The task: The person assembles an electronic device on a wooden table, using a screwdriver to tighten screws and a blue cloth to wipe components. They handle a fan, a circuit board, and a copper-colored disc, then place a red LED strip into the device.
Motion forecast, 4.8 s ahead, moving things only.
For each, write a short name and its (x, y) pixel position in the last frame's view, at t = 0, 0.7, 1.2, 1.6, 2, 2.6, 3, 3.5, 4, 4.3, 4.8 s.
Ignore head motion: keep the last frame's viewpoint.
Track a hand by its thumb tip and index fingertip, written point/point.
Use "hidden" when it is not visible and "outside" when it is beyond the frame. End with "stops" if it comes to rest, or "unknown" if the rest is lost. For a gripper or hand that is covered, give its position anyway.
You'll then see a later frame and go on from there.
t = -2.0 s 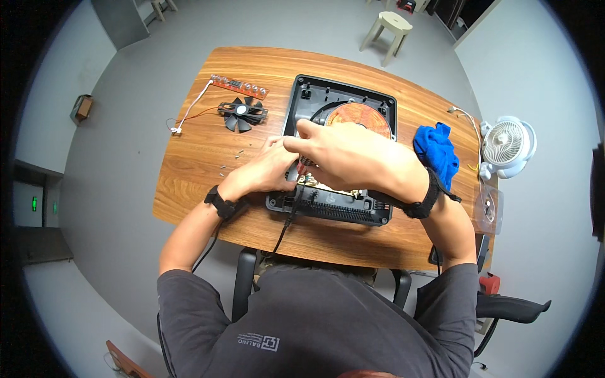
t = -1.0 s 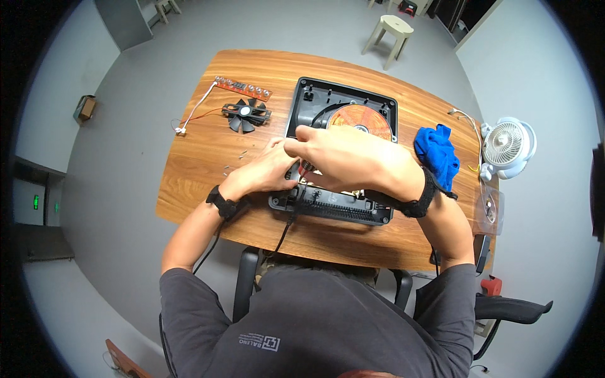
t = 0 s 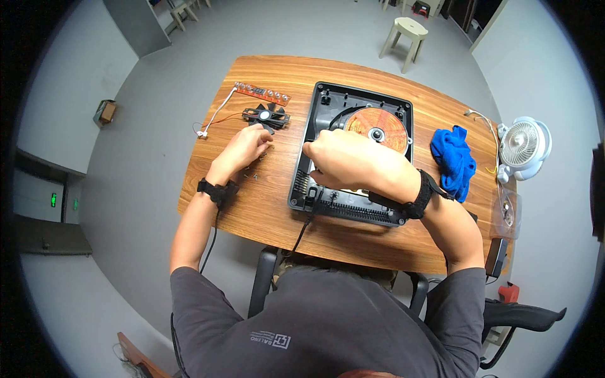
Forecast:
screwdriver with stars-and-stripes handle: hidden (324, 154) (344, 130) (345, 124) (343, 128) (342, 131) (341, 131) (342, 133) (352, 137) (344, 138) (339, 139)
left hand: (266, 146)/(267, 140) (270, 147)/(268, 143) (297, 140)/(299, 136) (305, 141)/(306, 137) (306, 142)/(309, 137) (307, 146)/(311, 139) (306, 146)/(311, 138) (309, 148)/(315, 138) (315, 169)/(324, 144) (315, 184)/(326, 151) (315, 184)/(324, 154)
right hand: (322, 169)/(323, 158) (327, 155)/(335, 145) (347, 131)/(355, 119) (348, 127)/(355, 113) (348, 128)/(355, 115) (349, 129)/(355, 118) (348, 130)/(355, 119) (349, 131)/(355, 120) (350, 140)/(357, 125) (341, 142)/(347, 129) (335, 143)/(343, 131)

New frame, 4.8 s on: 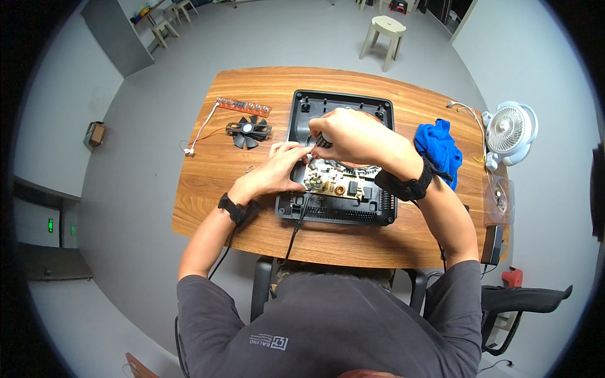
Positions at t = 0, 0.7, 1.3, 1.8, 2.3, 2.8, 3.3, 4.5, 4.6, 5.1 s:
screwdriver with stars-and-stripes handle: (320, 146) (316, 145) (305, 151) (308, 150) (308, 144) (306, 145) (307, 147) (309, 149) (310, 141) (307, 149)
left hand: (302, 191)/(308, 160) (302, 191)/(307, 163) (305, 190)/(309, 159) (305, 189)/(313, 150) (320, 158)/(316, 141) (313, 151)/(308, 139) (315, 158)/(306, 146) (314, 160)/(311, 148) (311, 154)/(308, 143) (316, 160)/(311, 146)
right hand: (315, 150)/(323, 137) (313, 151)/(319, 135) (299, 142)/(304, 124) (300, 135)/(324, 122) (295, 130)/(322, 125) (301, 136)/(319, 126) (300, 136)/(314, 128) (302, 140)/(321, 127) (300, 145)/(308, 126) (307, 144)/(316, 131)

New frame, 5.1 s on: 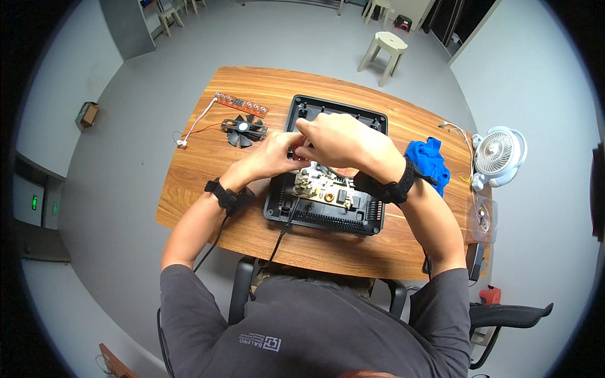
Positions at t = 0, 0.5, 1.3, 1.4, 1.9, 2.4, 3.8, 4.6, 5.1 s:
screwdriver with stars-and-stripes handle: (302, 153) (303, 158) (308, 165) (310, 165) (347, 177) (410, 181) (407, 194) stops
copper coil disc: (349, 149) (349, 149) (349, 149) (349, 149) (349, 149) (349, 149) (351, 148) (347, 154) (336, 174)
left hand: (309, 166)/(306, 151) (305, 165)/(301, 157) (310, 167)/(309, 156) (313, 166)/(312, 154) (334, 171)/(346, 159) (309, 159)/(312, 150) (321, 144)/(314, 132) (319, 144)/(313, 145) (308, 172)/(300, 178)
right hand: (304, 149)/(314, 137) (304, 148)/(317, 141) (303, 151)/(320, 143) (306, 150)/(323, 140) (349, 190)/(361, 178) (401, 191)/(409, 190) (369, 151)/(371, 145) (366, 149)/(372, 140) (356, 164)/(358, 149)

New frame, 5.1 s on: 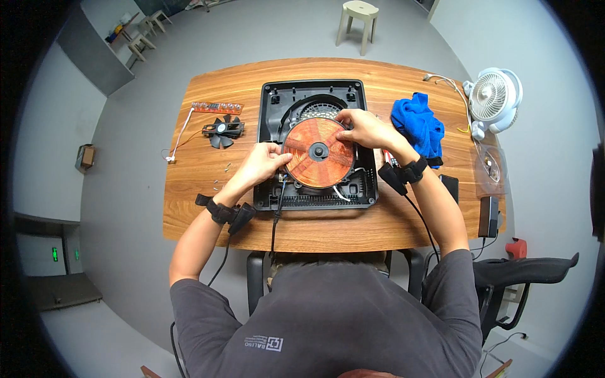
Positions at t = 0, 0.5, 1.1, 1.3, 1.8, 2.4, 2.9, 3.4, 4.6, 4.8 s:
screwdriver with stars-and-stripes handle: (389, 157) (389, 157) (389, 157) (389, 157) (389, 157) (389, 157) (389, 157) (389, 157) (381, 134) (374, 124)
left hand: (291, 156)/(285, 164) (289, 165)/(282, 158) (288, 163)/(287, 153) (287, 164)/(285, 155) (285, 165)/(279, 162) (283, 167)/(273, 166) (284, 167)/(272, 166) (279, 157)/(272, 160) (224, 173)/(221, 168) (228, 173)/(225, 169)
right hand: (338, 137)/(338, 122) (337, 139)/(335, 125) (359, 146)/(354, 130) (354, 146)/(356, 130) (349, 142)/(344, 133) (347, 140)/(343, 132) (348, 141)/(344, 133) (378, 132)/(384, 123) (383, 137)/(391, 140) (379, 127)/(384, 128)

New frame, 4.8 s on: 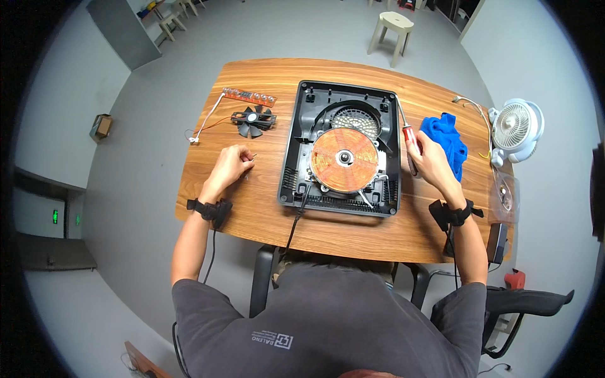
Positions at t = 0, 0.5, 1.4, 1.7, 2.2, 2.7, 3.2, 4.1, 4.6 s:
screwdriver with stars-and-stripes handle: (409, 138) (382, 131) (365, 156) (365, 159) (365, 161) (367, 162) (373, 156) (371, 163) (351, 167)
small metal screw: (254, 156) (265, 145) (310, 154) (313, 158) (314, 160) (315, 162) (317, 166) (333, 181) (325, 185)
left hand: (251, 164)/(248, 159) (263, 147)/(262, 144) (308, 159)/(310, 153) (311, 161)/(314, 154) (311, 163)/(310, 156) (314, 166)/(312, 158) (318, 172)/(315, 164) (321, 193)/(335, 164) (321, 193)/(329, 167)
right hand: (408, 141)/(412, 143) (381, 141)/(385, 139) (369, 165)/(374, 153) (369, 168)/(375, 154) (370, 169)/(375, 155) (370, 172)/(375, 155) (375, 164)/(376, 145) (369, 168)/(371, 147) (348, 177)/(350, 155)

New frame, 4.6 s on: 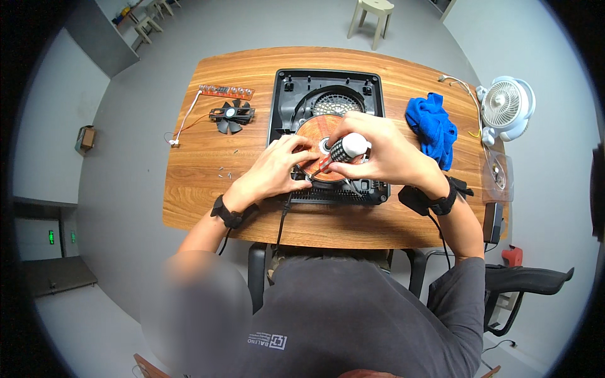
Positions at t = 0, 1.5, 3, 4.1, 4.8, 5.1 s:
screwdriver with stars-and-stripes handle: (333, 160) (297, 164) hidden hidden hidden hidden
left hand: (307, 185)/(313, 157) (301, 175)/(300, 153) (294, 187)/(290, 172) (285, 183)/(284, 171) (281, 191)/(279, 177) (284, 188)/(282, 173)
right hand: (333, 167)/(334, 144) (300, 167)/(296, 145) (302, 175)/(300, 164) (302, 188)/(300, 167) (285, 185)/(288, 181) (286, 179)/(291, 173)

